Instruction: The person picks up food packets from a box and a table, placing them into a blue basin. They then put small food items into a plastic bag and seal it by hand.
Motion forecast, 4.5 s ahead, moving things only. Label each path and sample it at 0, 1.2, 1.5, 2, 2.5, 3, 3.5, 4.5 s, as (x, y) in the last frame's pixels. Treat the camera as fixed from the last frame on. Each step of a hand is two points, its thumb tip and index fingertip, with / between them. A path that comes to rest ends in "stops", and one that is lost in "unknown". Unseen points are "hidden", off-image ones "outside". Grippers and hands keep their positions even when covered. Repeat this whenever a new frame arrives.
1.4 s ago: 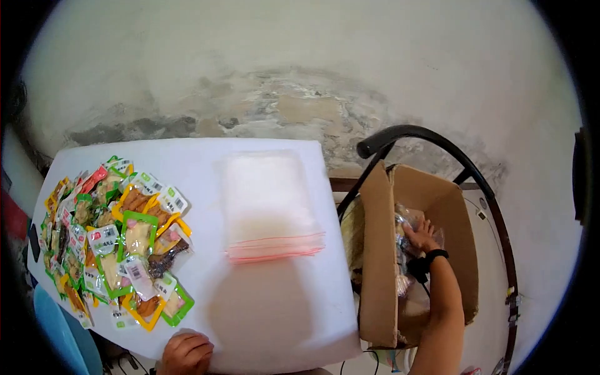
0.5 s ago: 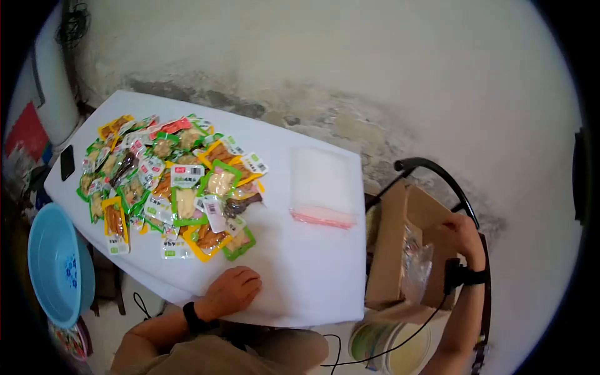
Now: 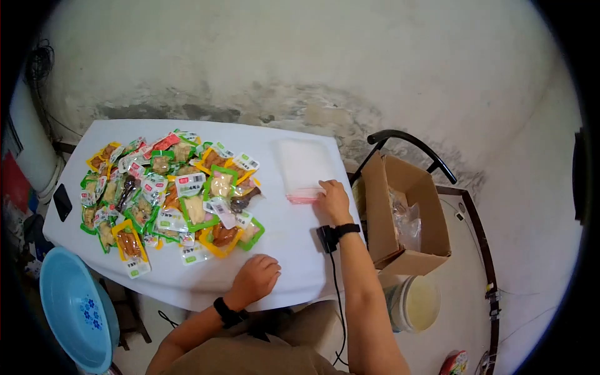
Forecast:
clear zip bag with red seal: (306, 171) (305, 224) (306, 222) (301, 217) (306, 155) (308, 171) (304, 171) (293, 237)
left hand: (278, 273)/(278, 268) (267, 257)/(267, 241) (279, 239)/(272, 229) (301, 205)/(307, 200) (304, 158)/(306, 154) (314, 192)/(314, 184) (307, 182)/(305, 182) (260, 266)/(265, 263)
right hand: (321, 190)/(321, 181) (301, 264)/(302, 262) (306, 262)/(307, 262) (314, 256)/(320, 252) (327, 233)/(335, 225) (322, 236)/(329, 229) (325, 237)/(330, 231) (282, 290)/(290, 278)

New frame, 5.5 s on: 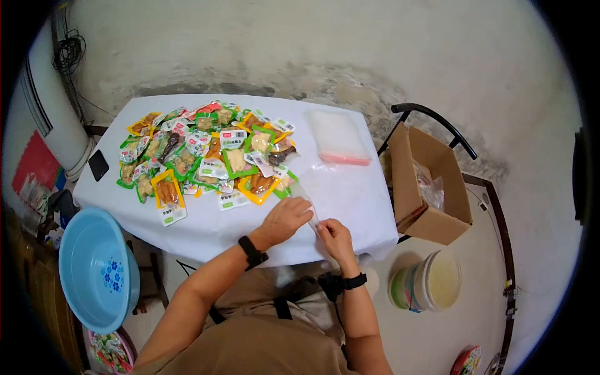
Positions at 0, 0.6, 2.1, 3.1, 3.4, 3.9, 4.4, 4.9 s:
clear zip bag with red seal: (323, 195) (323, 198) (340, 194) (332, 190) (341, 194) (342, 195) (333, 198) (333, 202)
yellow packet of brown meat: (260, 186) (260, 186) (260, 177) (332, 196) (344, 196) (352, 195) stops
left hand: (303, 219)/(310, 212) (302, 218)/(306, 215) (253, 184)/(260, 171) (318, 204)/(325, 196) (332, 193)/(340, 187) (327, 197)/(335, 199) (278, 205)/(279, 191) (272, 172)/(279, 161)
right hand: (319, 225)/(320, 225) (312, 223)/(319, 226) (336, 209)/(337, 209) (326, 217)/(329, 213) (325, 219)/(327, 217) (334, 219)/(335, 217) (334, 224)/(336, 221) (335, 228)/(339, 225)

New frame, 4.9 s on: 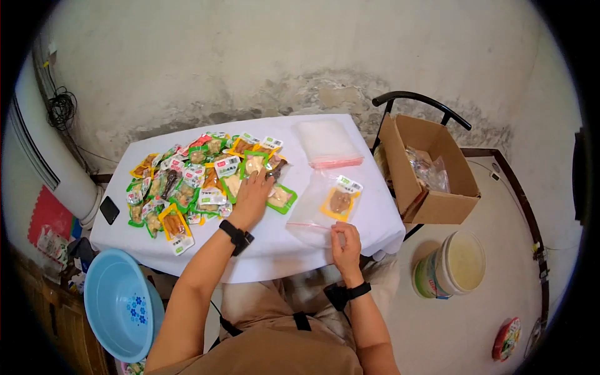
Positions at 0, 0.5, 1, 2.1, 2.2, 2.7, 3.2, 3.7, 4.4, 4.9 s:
clear packet with dark drumstick: (275, 172) (256, 182) (283, 249) (319, 193) stops
green packet of pale food: (279, 198) (279, 198) (279, 198) (279, 198) (279, 198) (283, 198) (264, 197) (301, 253) (334, 210) (340, 200)
left hand: (264, 190)/(269, 178) (239, 187)/(246, 185) (258, 258)/(269, 256) (304, 204)/(312, 199) (314, 233)/(312, 224) (278, 208)/(286, 188) (256, 183)/(256, 178) (294, 257)/(300, 238) (323, 222)/(325, 206) (328, 206)/(326, 192)

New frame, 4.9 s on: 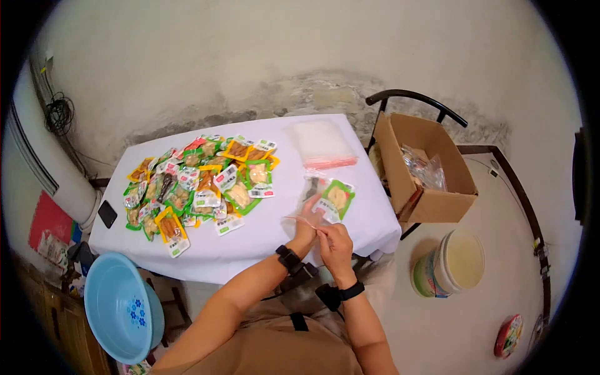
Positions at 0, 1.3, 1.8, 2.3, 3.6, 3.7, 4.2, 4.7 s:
green packet of brownish food: (179, 194) (181, 197) (176, 184) (173, 250) (307, 255) (314, 255) (323, 222) (315, 196)
yellow packet of brown strips: (172, 232) hidden hidden (183, 250) (246, 188) stops
left hand: (322, 206)/(320, 193) (183, 199)/(172, 179) (176, 185)/(168, 183) (177, 250)/(167, 246) (301, 257)/(305, 236) (293, 220)/(289, 199) (306, 234)/(314, 221) (306, 234)/(313, 219)
right hand: (320, 230)/(320, 227) (321, 229)/(321, 228) (323, 230)/(322, 227) (321, 230)/(320, 229) (320, 255)/(317, 252) (330, 256)/(324, 257) (326, 241)/(321, 235) (321, 212)/(317, 208)

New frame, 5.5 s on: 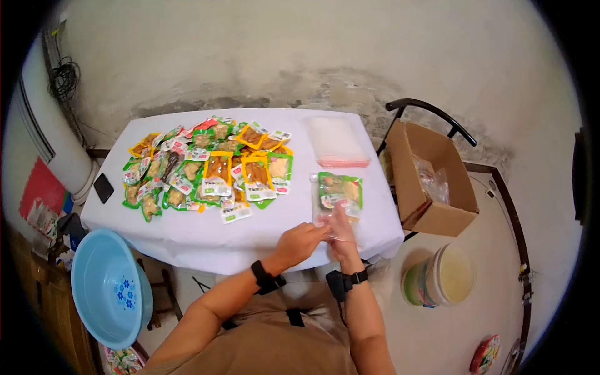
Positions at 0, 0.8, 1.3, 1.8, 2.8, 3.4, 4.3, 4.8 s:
yellow packet of brown strips: (258, 178) (258, 178) (258, 178) (258, 178) (261, 179) (332, 239) (335, 207) (335, 192)
left hand: (322, 238)/(328, 225) (252, 191)/(258, 178) (250, 200)/(254, 187) (220, 192)/(221, 183) (257, 204)/(265, 182) (314, 273)/(326, 263) (330, 229)/(339, 220) (337, 232)/(342, 224)
right hand: (333, 215)/(339, 202) (325, 252)/(315, 247) (313, 249)/(305, 246) (307, 248)/(300, 245) (313, 253)/(305, 248) (330, 257)/(327, 242) (336, 224)/(334, 215) (336, 204)/(339, 200)

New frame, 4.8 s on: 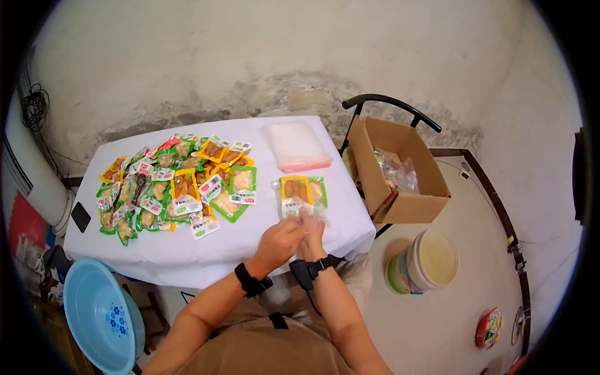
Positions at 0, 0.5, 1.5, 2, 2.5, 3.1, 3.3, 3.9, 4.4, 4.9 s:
clear zip bag with red seal: (301, 204) (305, 210) (295, 205) (296, 208) (297, 214) stops
yellow packet of brown strips: (296, 196) (298, 197) (304, 229) (306, 233) stops
left hand: (303, 234)/(306, 226) (285, 244)/(293, 225) (263, 170)/(265, 170) (262, 169)/(260, 171) (325, 192)/(324, 176) (323, 184)/(319, 176) (321, 184)/(319, 177) (323, 182)/(320, 179) (297, 181)/(294, 177) (284, 183)/(279, 180)
right hand: (300, 208)/(303, 203) (330, 243)/(340, 223) (334, 176)/(335, 181) (338, 183)/(336, 185) (331, 181)/(329, 180) (330, 182)/(331, 178) (330, 182)/(331, 178) (329, 184)/(332, 182) (333, 184)/(335, 183) (338, 185)/(340, 186)

